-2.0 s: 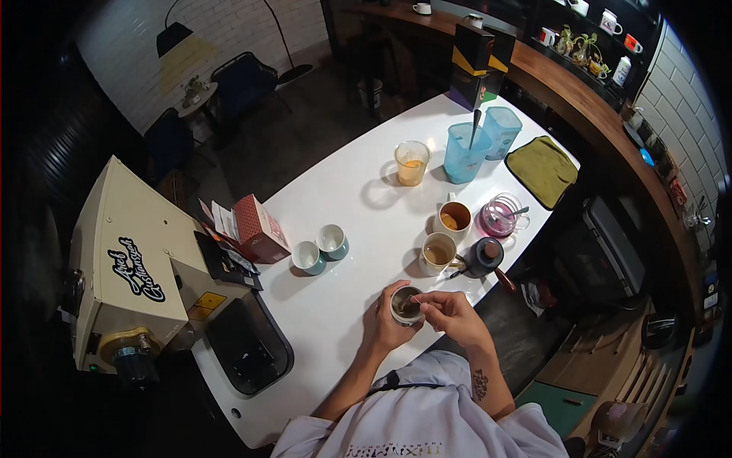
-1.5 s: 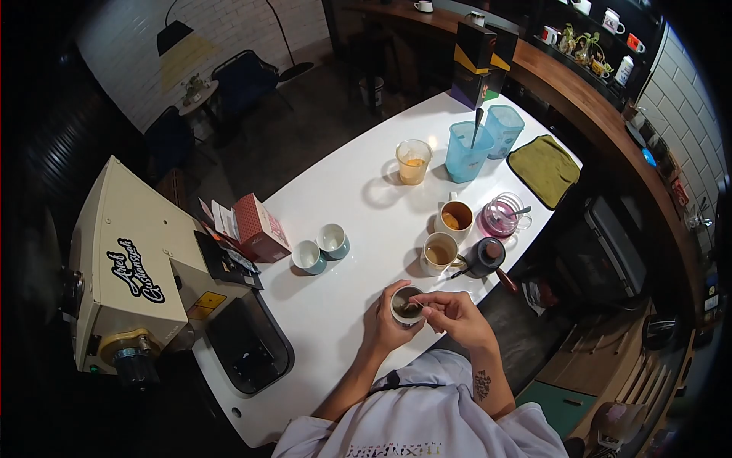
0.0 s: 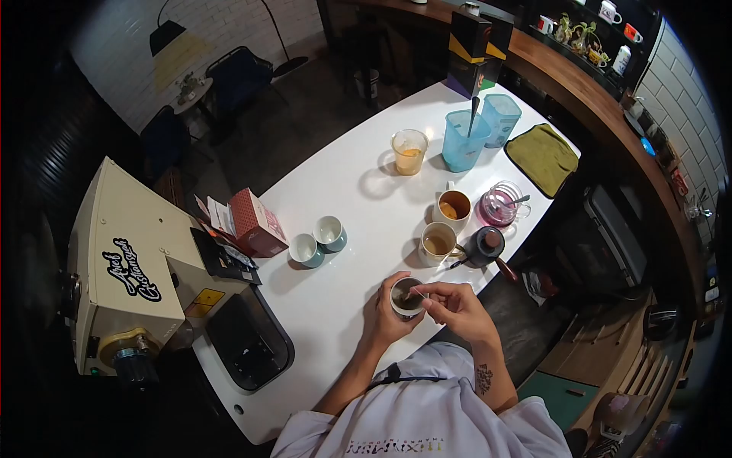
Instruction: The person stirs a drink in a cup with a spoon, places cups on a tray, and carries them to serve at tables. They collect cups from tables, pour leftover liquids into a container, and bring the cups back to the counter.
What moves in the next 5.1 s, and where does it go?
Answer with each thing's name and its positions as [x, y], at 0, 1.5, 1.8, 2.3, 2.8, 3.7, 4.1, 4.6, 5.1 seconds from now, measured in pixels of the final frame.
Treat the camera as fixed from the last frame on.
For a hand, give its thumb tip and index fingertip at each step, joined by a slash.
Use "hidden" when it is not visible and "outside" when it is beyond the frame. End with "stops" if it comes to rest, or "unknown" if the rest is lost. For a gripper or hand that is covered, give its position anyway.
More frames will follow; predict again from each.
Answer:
tall white mug with gold handle: [408, 298] [409, 290] [408, 290] [409, 290] [406, 288] [410, 280] stops
tea bag on a string: [408, 298] [413, 291] [414, 295] [416, 294] [437, 285] [461, 209] [447, 206] [454, 210] [454, 210]
left hand: [425, 309]/[406, 275] [428, 301]/[406, 269] [427, 302]/[405, 269] [426, 298]/[404, 267] [426, 301]/[403, 267] [429, 289]/[404, 258] [429, 289]/[404, 256] [431, 287]/[409, 253] [431, 288]/[410, 253]
right hand: [421, 301]/[411, 290] [431, 301]/[423, 287] [439, 310]/[429, 310] [463, 302]/[455, 306] [472, 282]/[460, 272] [483, 201]/[473, 186] [463, 227]/[455, 219] [472, 277]/[468, 261] [519, 237]/[519, 227]

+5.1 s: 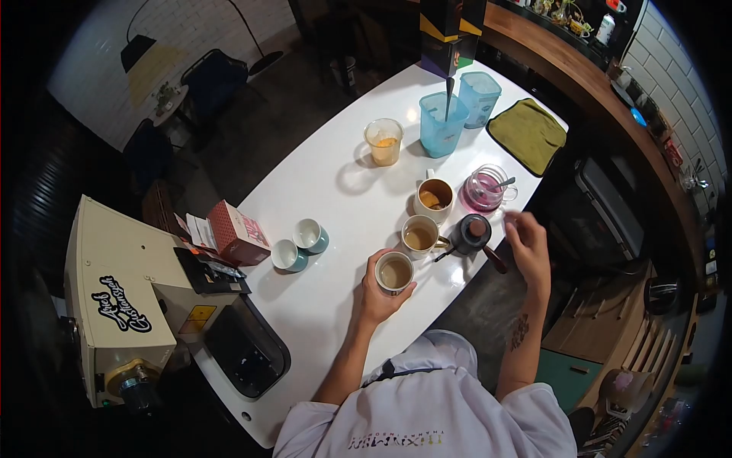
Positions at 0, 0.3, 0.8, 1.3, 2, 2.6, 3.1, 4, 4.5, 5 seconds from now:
round dark brown serving tray: hidden hidden hidden [564, 444] [564, 444] [564, 444] [562, 441] [556, 397] [448, 411] [369, 418]
left hand: [416, 285]/[391, 251] [416, 284]/[389, 250] [416, 283]/[386, 252] [409, 290]/[360, 257] [406, 333]/[369, 305] [515, 367]/[518, 354] [559, 433]/[560, 421] [540, 400]/[533, 376] [368, 436]/[388, 418] outside/[334, 448]
right hand: [505, 225]/[505, 214] [506, 230]/[508, 216] [471, 304]/[470, 280] unknown

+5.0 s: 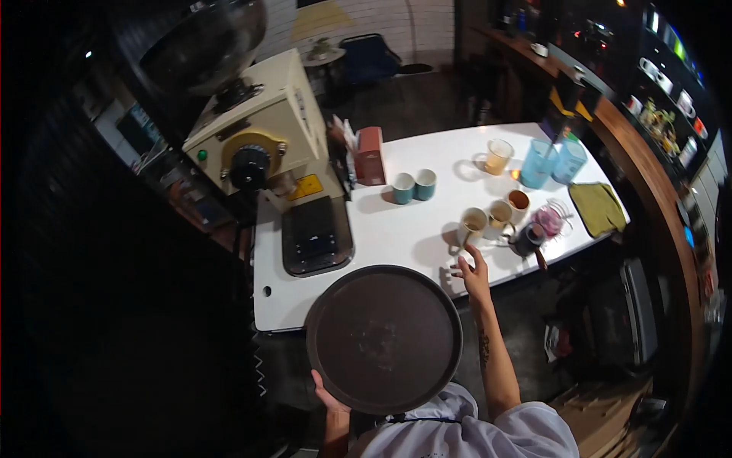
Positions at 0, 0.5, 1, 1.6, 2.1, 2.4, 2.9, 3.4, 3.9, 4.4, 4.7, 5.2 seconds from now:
tall white mug with gold handle: [472, 226] [466, 232] [363, 301] [229, 381] [194, 336] [177, 298] [185, 245] [216, 191] [254, 135] [310, 95] [356, 73] [419, 54]
round dark brown serving tray: [384, 339] [387, 325] [344, 349] [255, 380] [187, 337] [180, 300] [188, 251] [219, 194] [256, 139] [309, 100] [354, 79] [416, 62]
left hand: [310, 371]/[331, 352] [330, 375]/[347, 353] [299, 395]/[315, 373] [236, 429]/[239, 411] [180, 385]/[190, 371] [164, 336]/[173, 325] [164, 259]/[174, 258] [196, 190]/[202, 197] [239, 137]/[244, 142] [300, 90]/[305, 95] [343, 69]/[347, 75] [401, 51]/[402, 56]
right hand: [459, 257]/[465, 244] [465, 248]/[461, 254] [375, 327]/[379, 333] [246, 393]/[253, 394] [193, 299]/[197, 298] [190, 267]/[200, 270] [209, 241]/[215, 241] [244, 191]/[249, 190] [271, 136]/[275, 137] [314, 104]/[319, 105] [359, 81]/[365, 82] [428, 63]/[434, 62]

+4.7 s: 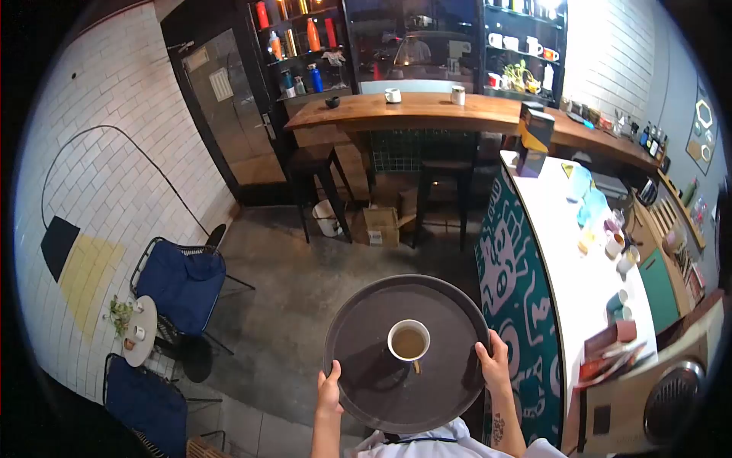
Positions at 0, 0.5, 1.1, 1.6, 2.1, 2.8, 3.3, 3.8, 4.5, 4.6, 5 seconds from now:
tall white mug with gold handle: [408, 342] [389, 214] [375, 140] [371, 117] [372, 119] [375, 118] [376, 117] [376, 116] [395, 87] [397, 89] [397, 93]
round dark brown serving tray: [408, 354] [386, 222] [374, 145] [371, 120] stops
wide white mug with white handle: [392, 96] [392, 96] [392, 96] [392, 96] [392, 96] [409, 94] [421, 96] stops
left hand: [334, 361]/[335, 360] [333, 230]/[332, 237] [336, 153]/[336, 161] [341, 126]/[341, 130] [343, 120]/[342, 125] stops
right hand: [476, 343]/[476, 332] [439, 211]/[438, 204] [412, 132]/[412, 129] [404, 111]/[406, 111] [400, 100]/[405, 97] [406, 97]/[412, 89] [418, 100]/[426, 91] [375, 99]/[373, 91] [391, 88]/[398, 83] [393, 89]/[401, 85] [393, 93]/[402, 89]

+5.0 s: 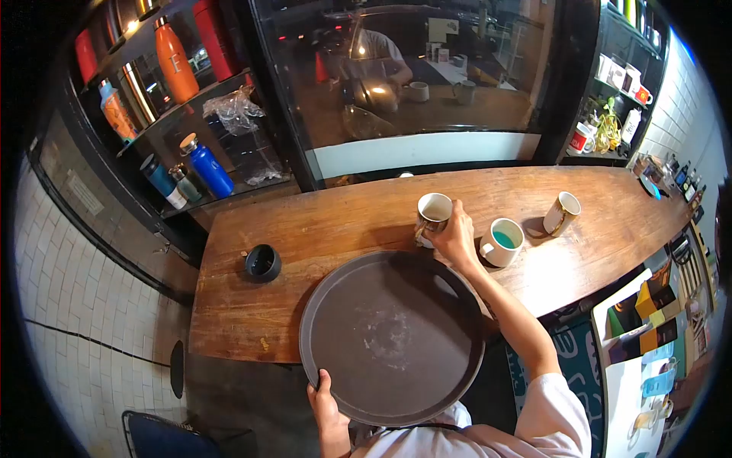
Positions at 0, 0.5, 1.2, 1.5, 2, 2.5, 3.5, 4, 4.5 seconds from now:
round dark brown serving tray: [392, 338] [393, 337] [401, 343] [390, 359] [297, 436] outside [327, 432] [322, 429] [309, 444]
wide white mug with white handle: [502, 242] [502, 242] [497, 257] [467, 298] [283, 445] [257, 438] [321, 333] [314, 329] [259, 407]
left hand: [323, 368]/[325, 362] [321, 369]/[322, 364] [334, 383]/[338, 376] [327, 402]/[335, 396] outside outside outside outside outside
right hand: [423, 226]/[448, 210] [476, 272]/[488, 256] [511, 270]/[503, 287] [492, 312]/[492, 336] [309, 451]/outside [269, 441]/[282, 449] [318, 339]/[323, 337] [316, 332]/[320, 335] [262, 405]/[270, 408]

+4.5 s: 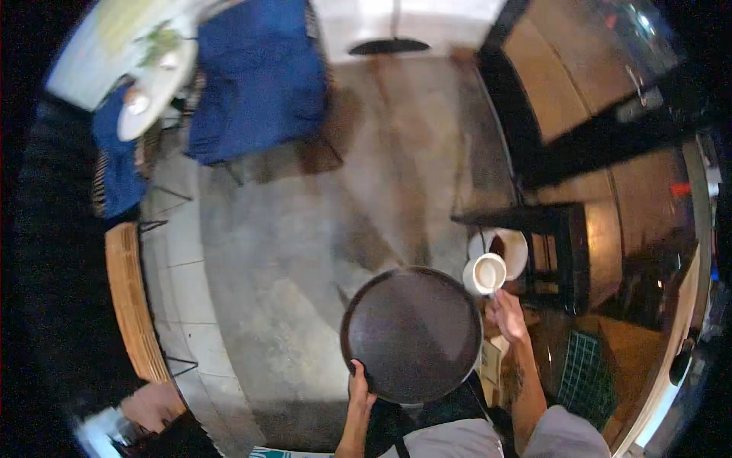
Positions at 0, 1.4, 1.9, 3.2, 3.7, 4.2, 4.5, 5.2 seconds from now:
round dark brown serving tray: [412, 334] outside outside outside outside outside outside outside
wide white mug with white handle: [485, 274] outside outside outside outside outside outside outside
left hand: [352, 359]/[363, 357] outside outside outside outside outside unknown
right hand: [498, 289]/[495, 303] outside/[138, 452] outside outside outside outside outside outside

